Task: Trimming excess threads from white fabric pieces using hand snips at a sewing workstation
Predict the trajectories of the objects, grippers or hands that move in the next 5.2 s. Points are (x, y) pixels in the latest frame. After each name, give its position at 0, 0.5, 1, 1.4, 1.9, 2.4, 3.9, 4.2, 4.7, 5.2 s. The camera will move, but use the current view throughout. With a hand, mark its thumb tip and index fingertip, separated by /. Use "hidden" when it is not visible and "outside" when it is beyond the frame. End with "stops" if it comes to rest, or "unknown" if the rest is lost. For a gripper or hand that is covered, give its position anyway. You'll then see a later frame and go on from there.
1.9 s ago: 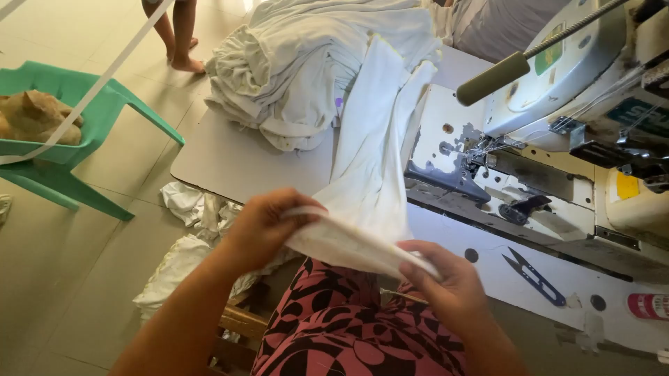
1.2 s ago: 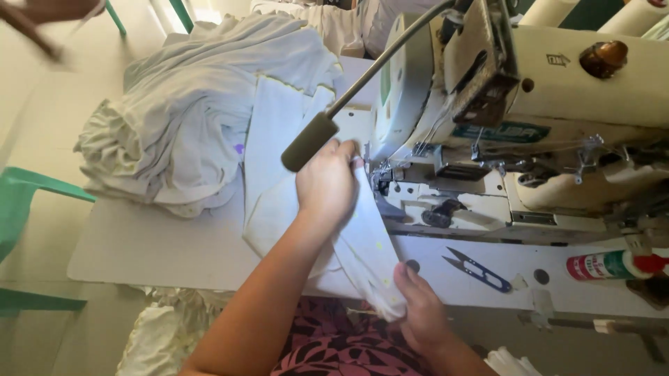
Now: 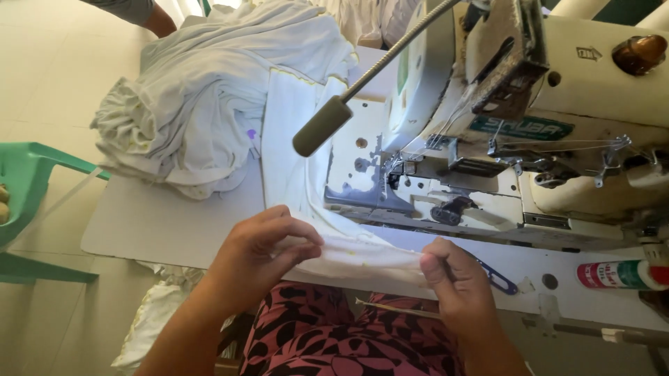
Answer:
small white pants with yellow dots: (329, 240) (322, 209) (356, 210) (360, 207) (362, 209) (360, 206) (314, 188) (284, 221) (333, 225) (321, 221)
left hand: (317, 253)/(316, 248) (367, 143)/(371, 144) (390, 137)/(387, 130) (390, 135)/(387, 136) (390, 127)/(385, 132) (391, 114)/(384, 128) (276, 240)/(275, 208) (252, 300)/(264, 295) (326, 210)/(314, 162) (285, 194)/(298, 179)
right hand: (424, 254)/(422, 276) (394, 235)/(386, 231) (411, 246)/(385, 244) (399, 245)/(372, 246) (401, 249)/(378, 242) (399, 247)/(376, 240) (395, 222)/(377, 208) (330, 252)/(322, 237) (367, 318)/(363, 313) (384, 324)/(385, 321)

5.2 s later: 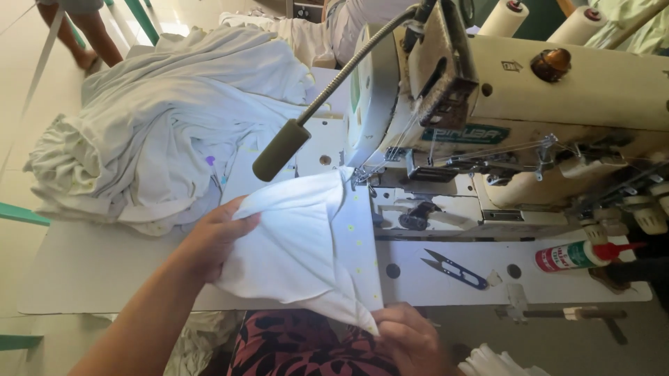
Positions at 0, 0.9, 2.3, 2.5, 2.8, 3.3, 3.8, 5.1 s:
small white pants with yellow dots: (298, 240) (305, 218) (310, 187) (313, 182) (316, 182) (312, 182) (312, 177) (287, 240)
left hand: (258, 218)/(270, 201) (258, 164)/(257, 170) (359, 148)/(354, 117) (350, 129)/(349, 127) (347, 122)/(346, 118) (343, 113)/(337, 115) (329, 98)/(324, 102) (328, 370)/(305, 351)
right hand: (372, 337)/(372, 333) (369, 288)/(365, 288) (366, 222)/(365, 216) (370, 225)/(372, 225) (373, 232)/(380, 212) (374, 227)/(378, 209) (381, 229)/(382, 216) (344, 316)/(337, 313)

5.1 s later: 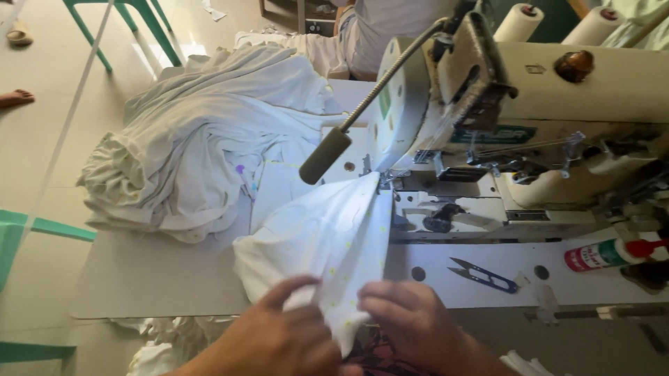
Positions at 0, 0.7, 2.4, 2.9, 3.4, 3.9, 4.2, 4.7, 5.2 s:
small white pants with yellow dots: (314, 240) (337, 254) (312, 192) (307, 196) (309, 197) (318, 196) (314, 226) (337, 241) (342, 229)
left hand: (359, 359)/(336, 344) (295, 235)/(291, 240) (297, 156)/(283, 144) unknown
right hand: (370, 311)/(363, 308) (412, 354)/(399, 341) (383, 230)/(377, 219) (383, 221)/(380, 217) (382, 223)/(378, 218) (383, 220)/(376, 211) (364, 276)/(350, 269) (399, 309)/(397, 305) (402, 306)/(400, 301)

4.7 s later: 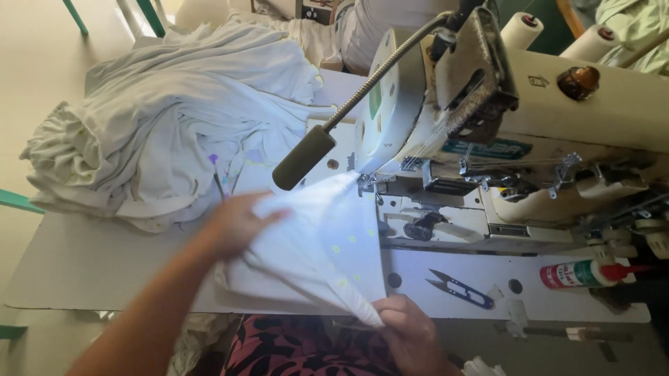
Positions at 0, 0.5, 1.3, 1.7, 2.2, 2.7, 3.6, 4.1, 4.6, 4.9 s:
small white pants with yellow dots: (314, 245) (321, 235) (322, 235) (328, 240) (326, 234) (294, 199) (297, 217) stops
blue thread snips: (461, 289) (461, 289) (461, 289) (461, 289) (461, 289) (461, 289) (370, 296) (364, 295) (426, 298) (374, 298)
left hand: (295, 216)/(286, 201) (291, 180)/(286, 177) (343, 158)/(356, 147) (349, 134)/(353, 143) (346, 148)/(353, 136) (342, 230)/(328, 200) (284, 294)/(288, 306) (321, 338)/(295, 331) (313, 297)/(311, 301) (313, 296)/(304, 287)
right hand: (373, 323)/(371, 319) (376, 321)/(375, 315) (363, 300)/(360, 295) (363, 304)/(363, 299) (362, 297)/(362, 291) (364, 277)/(357, 265) (361, 296)/(369, 284) (360, 297)/(366, 286) (417, 301)/(425, 288) (362, 300)/(373, 288)

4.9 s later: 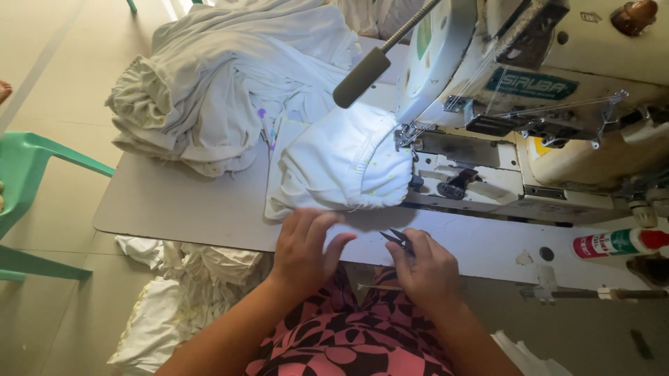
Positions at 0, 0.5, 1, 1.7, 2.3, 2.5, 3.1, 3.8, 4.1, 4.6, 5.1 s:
small white pants with yellow dots: (340, 167) (335, 176) (343, 170) (347, 173) (354, 168) (362, 167) (359, 165) (354, 165) (352, 165) (343, 175) (328, 186)
blue thread snips: (403, 243) (415, 256) (398, 226) (402, 232) (443, 232) (481, 238) (483, 243) stops
left hand: (349, 232)/(341, 224) (342, 248)/(338, 255) (322, 219)/(314, 231) (365, 223)/(346, 215) (352, 237)/(353, 236) (342, 221)/(368, 205) (352, 232)/(346, 221) (335, 223)/(326, 216) (314, 215)/(325, 209) (306, 248)/(308, 246) (304, 268)/(282, 281)
right hand: (391, 247)/(402, 238) (393, 258)/(410, 245) (372, 217)/(372, 227) (375, 216)/(374, 225) (433, 229)/(437, 215) (464, 237)/(459, 222) (623, 213)/(611, 197) (645, 168)/outside outside (444, 218)/(440, 206) (357, 214)/(358, 196)

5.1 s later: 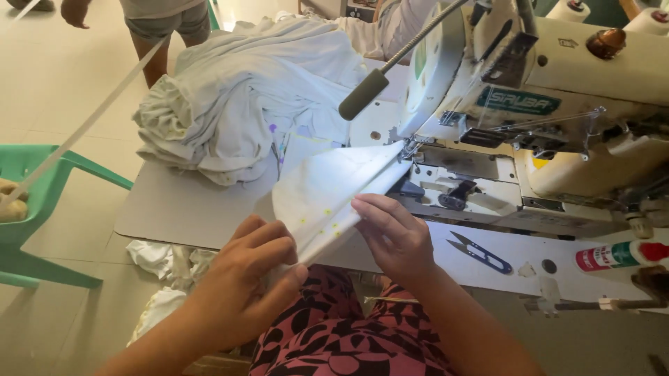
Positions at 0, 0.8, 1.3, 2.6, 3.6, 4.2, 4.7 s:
small white pants with yellow dots: (329, 193) (336, 199) (337, 197) (369, 195) (356, 151) (343, 163) (354, 189)
left hand: (306, 269)/(285, 282) (317, 287)/(295, 299) (317, 290)/(295, 301) (363, 182)/(366, 156) (353, 104)/(353, 103) (354, 230)/(343, 220) (384, 177)/(376, 169)
right hand: (358, 222)/(358, 205) (366, 224)/(371, 216) (358, 226)/(362, 213) (415, 295)/(420, 290) (405, 206)/(402, 199) (400, 197)/(389, 182) (403, 272)/(395, 263)

